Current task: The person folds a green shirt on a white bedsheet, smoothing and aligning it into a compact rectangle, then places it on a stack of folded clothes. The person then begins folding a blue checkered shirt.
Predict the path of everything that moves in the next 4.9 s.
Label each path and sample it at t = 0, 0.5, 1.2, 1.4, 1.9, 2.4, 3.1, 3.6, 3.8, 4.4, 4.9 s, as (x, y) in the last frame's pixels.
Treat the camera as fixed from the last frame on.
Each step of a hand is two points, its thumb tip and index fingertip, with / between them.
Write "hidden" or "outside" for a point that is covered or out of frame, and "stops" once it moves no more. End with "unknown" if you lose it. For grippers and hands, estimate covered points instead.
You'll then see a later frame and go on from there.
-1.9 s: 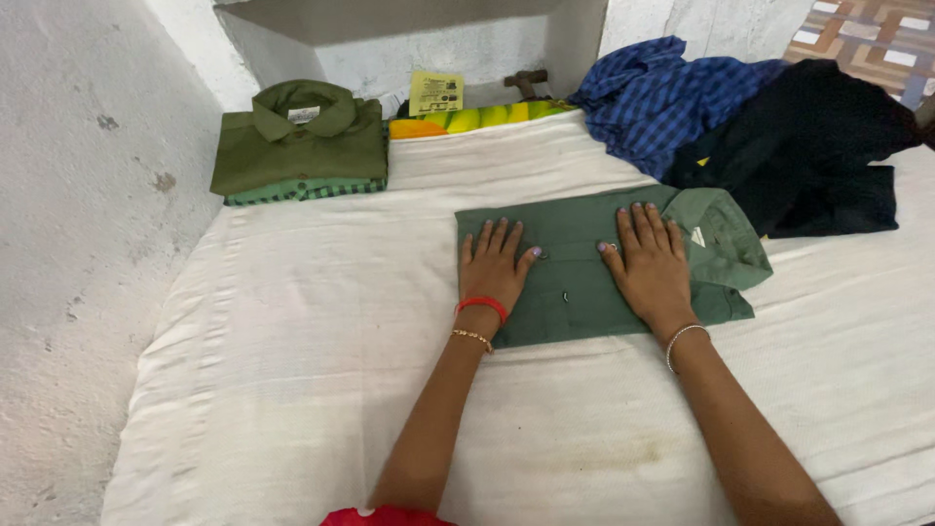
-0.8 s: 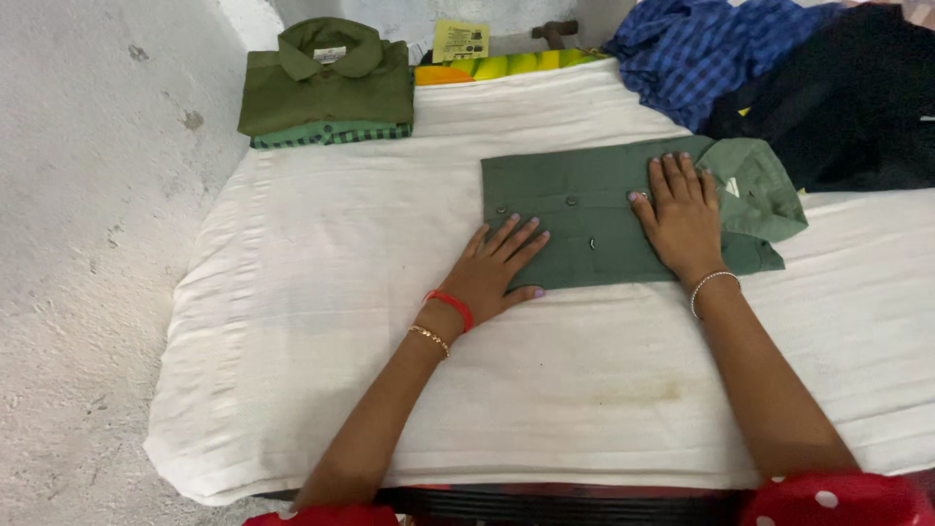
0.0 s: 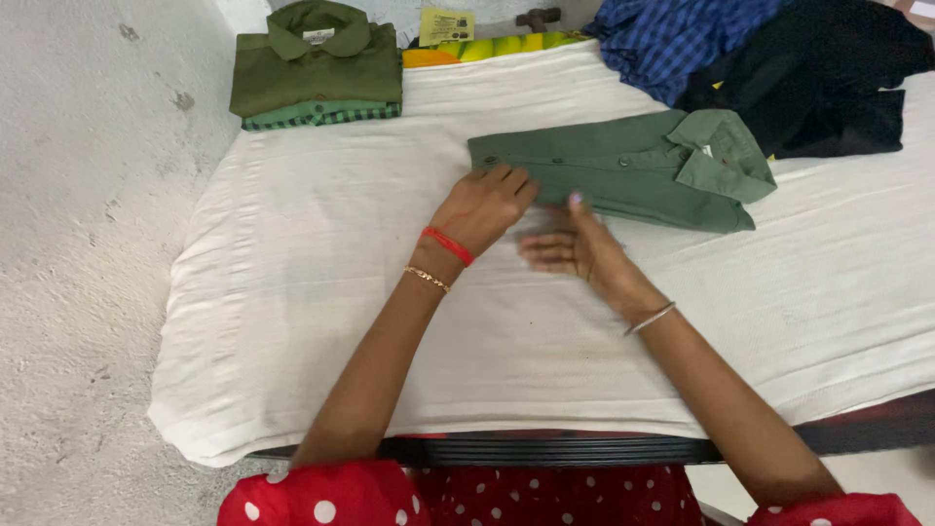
grey-green collared button shirt: (621, 172) (614, 180) (604, 182) (593, 178) (604, 109) (587, 181) (585, 181) (583, 183) (588, 179) (587, 185) (577, 190)
left hand: (508, 199)/(522, 190) (587, 139)/(584, 134) (598, 102)/(588, 110) (578, 58)/(563, 74) (520, 9)/(508, 40) (500, 214)/(495, 211) (500, 155)/(503, 177) (508, 132)/(506, 160) (503, 120)/(504, 140) (500, 144)/(511, 162) (504, 135)/(514, 155)
right hand: (578, 199)/(550, 219) (626, 206)/(612, 204) (638, 201)/(624, 195) (681, 167)/(670, 165) (729, 15)/(703, 33) (680, 225)/(667, 219) (682, 159)/(673, 182) (664, 140)/(663, 168) (684, 126)/(677, 146) (675, 139)/(668, 172) (660, 143)/(660, 169)

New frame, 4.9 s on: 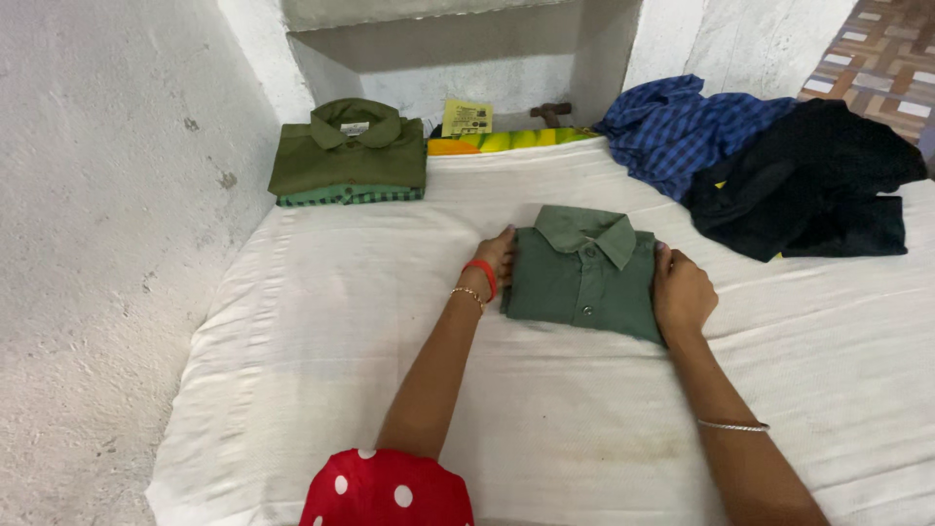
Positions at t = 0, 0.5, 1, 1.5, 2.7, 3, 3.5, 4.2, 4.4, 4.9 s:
left hand: (514, 226)/(523, 243) (521, 227)/(508, 231) (517, 256)/(504, 257) (520, 307)/(513, 309) (506, 313)/(495, 299) (511, 294)/(500, 308) (509, 294)/(504, 297) (507, 297)/(500, 302) (511, 271)/(493, 258) (541, 261)/(523, 239)
right hand: (662, 243)/(663, 265) (671, 245)/(675, 266) (681, 244)/(681, 252) (679, 331)/(684, 282) (676, 344)/(676, 307) (696, 299)/(678, 310) (674, 324)/(671, 325) (681, 325)/(670, 320) (729, 271)/(725, 254) (631, 275)/(653, 255)

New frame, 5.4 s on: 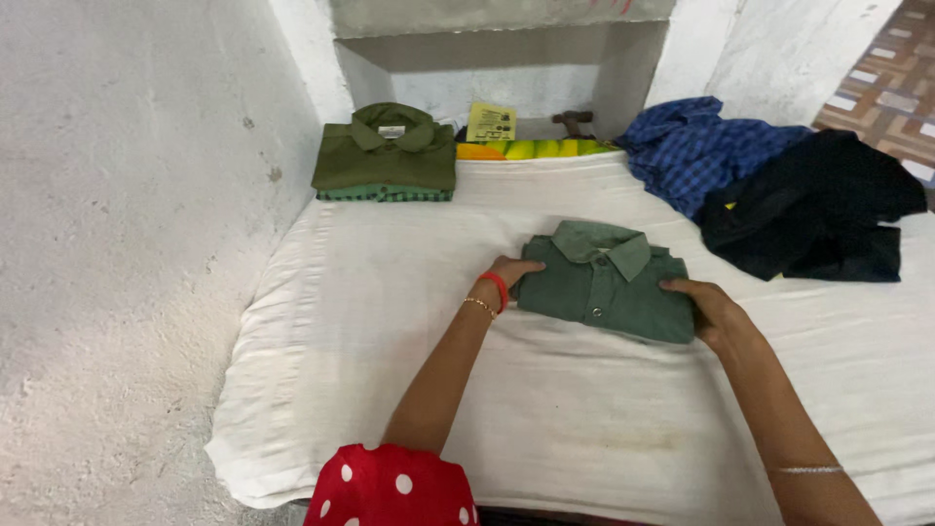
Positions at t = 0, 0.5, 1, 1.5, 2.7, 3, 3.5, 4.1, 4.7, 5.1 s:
grey-green collared button shirt: (603, 283) (451, 160) (385, 134) (381, 127) stops
blue checkered shirt: (694, 150) (694, 150) (694, 150) (694, 150) (694, 150) (694, 150) (694, 150) (678, 150) (633, 222) (660, 213)
left hand: (540, 263)/(529, 267) (389, 152)/(385, 142) (334, 129)/(328, 125) (371, 107)/(368, 98) (580, 232)/(576, 203) (693, 249)/(692, 218) (727, 219)/(736, 187) (686, 187)/(684, 178) (645, 283)/(635, 252) (582, 227)/(534, 188)
right hand: (665, 279)/(665, 287) (499, 146)/(497, 140) (426, 125)/(432, 126) (383, 112)/(393, 97) (587, 224)/(597, 195) (702, 240)/(714, 216) (746, 207)/(759, 183) (735, 202)/(742, 179) (654, 215)/(656, 204) (685, 191)/(676, 186)

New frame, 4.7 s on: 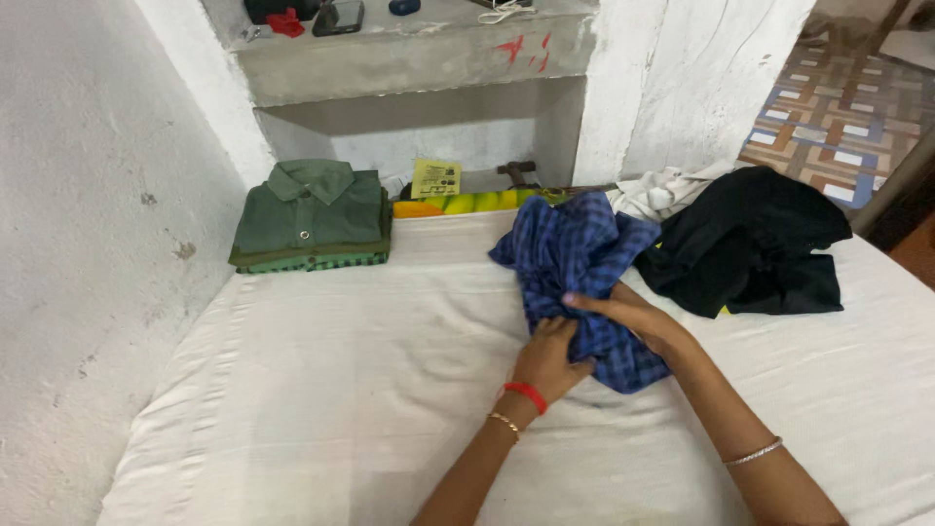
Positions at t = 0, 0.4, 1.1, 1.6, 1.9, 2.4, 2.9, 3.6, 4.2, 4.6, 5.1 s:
blue checkered shirt: (584, 278) (610, 267) (604, 296) (604, 296) (579, 286) (582, 291) (592, 301) (599, 290) (608, 304) stops
left hand: (587, 358)/(574, 325) (516, 306)/(462, 271) (470, 320)/(469, 301) (446, 312)/(449, 302) (416, 299)/(426, 281) (419, 300)/(414, 290) (461, 292)/(469, 273) (482, 274)/(470, 291) (496, 303)/(496, 302) stops
right hand: (588, 285)/(592, 271) (614, 259)/(607, 254) (516, 265)/(524, 241) (627, 252)/(630, 241) (647, 237)/(648, 229) (632, 255)/(641, 240) (548, 268)/(546, 245) (488, 300)/(488, 289) (507, 301)/(508, 289) (503, 307)/(503, 292) (514, 313)/(516, 306)

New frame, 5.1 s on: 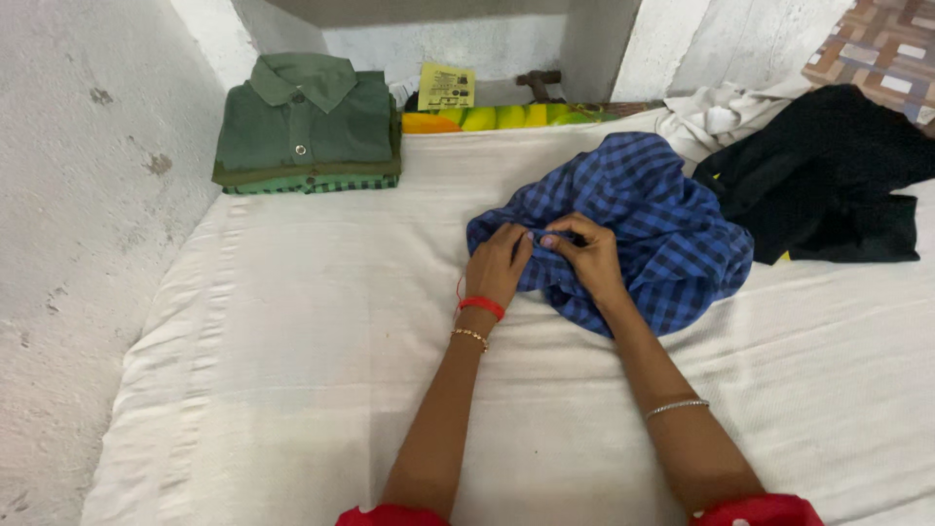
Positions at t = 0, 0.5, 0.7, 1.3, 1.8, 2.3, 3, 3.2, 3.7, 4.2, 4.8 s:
blue checkered shirt: (625, 231) (633, 228) (617, 230) (596, 246) (589, 243) (587, 249) (585, 256) (587, 256) (579, 257) (596, 260) (598, 262)
left hand: (530, 233)/(526, 235) (517, 223)/(511, 218) (448, 202)/(450, 203) (443, 189)/(434, 193) (423, 187)/(420, 195) (410, 188)/(407, 194) (416, 195)/(434, 201) (452, 229)/(453, 202) (431, 218)/(420, 187) (495, 208)/(490, 211) (515, 209)/(507, 209)
right hand: (544, 240)/(547, 233) (550, 228)/(560, 198) (529, 256)/(541, 198) (692, 206)/(721, 139) (526, 213)/(523, 185) (554, 238)/(534, 192) (526, 231)/(524, 166) (534, 213)/(531, 139) (518, 222)/(525, 207) (509, 247)/(512, 236) (529, 230)/(533, 221)

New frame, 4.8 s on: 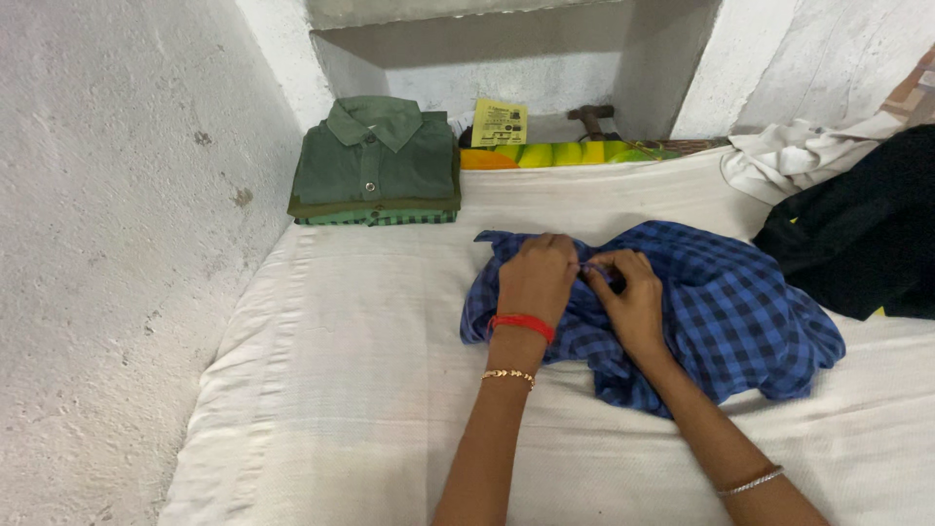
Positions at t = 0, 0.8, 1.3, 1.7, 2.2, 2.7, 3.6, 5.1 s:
blue checkered shirt: (665, 311) (661, 312) (656, 319) (655, 318) (653, 316) (658, 317) (650, 314) (632, 290)
left hand: (578, 254)/(569, 253) (560, 271)/(544, 278) (578, 292)/(583, 261) (587, 268)/(582, 247) (581, 256)/(560, 239) (567, 264)/(544, 222) (594, 261)/(598, 240) (496, 209)/(510, 158)
right hand: (589, 273)/(594, 265) (585, 272)/(590, 265) (599, 244)/(599, 242) (602, 256)/(602, 242) (598, 261)/(597, 246) (600, 263)/(604, 242) (607, 256)/(615, 248) (620, 321)/(613, 279)

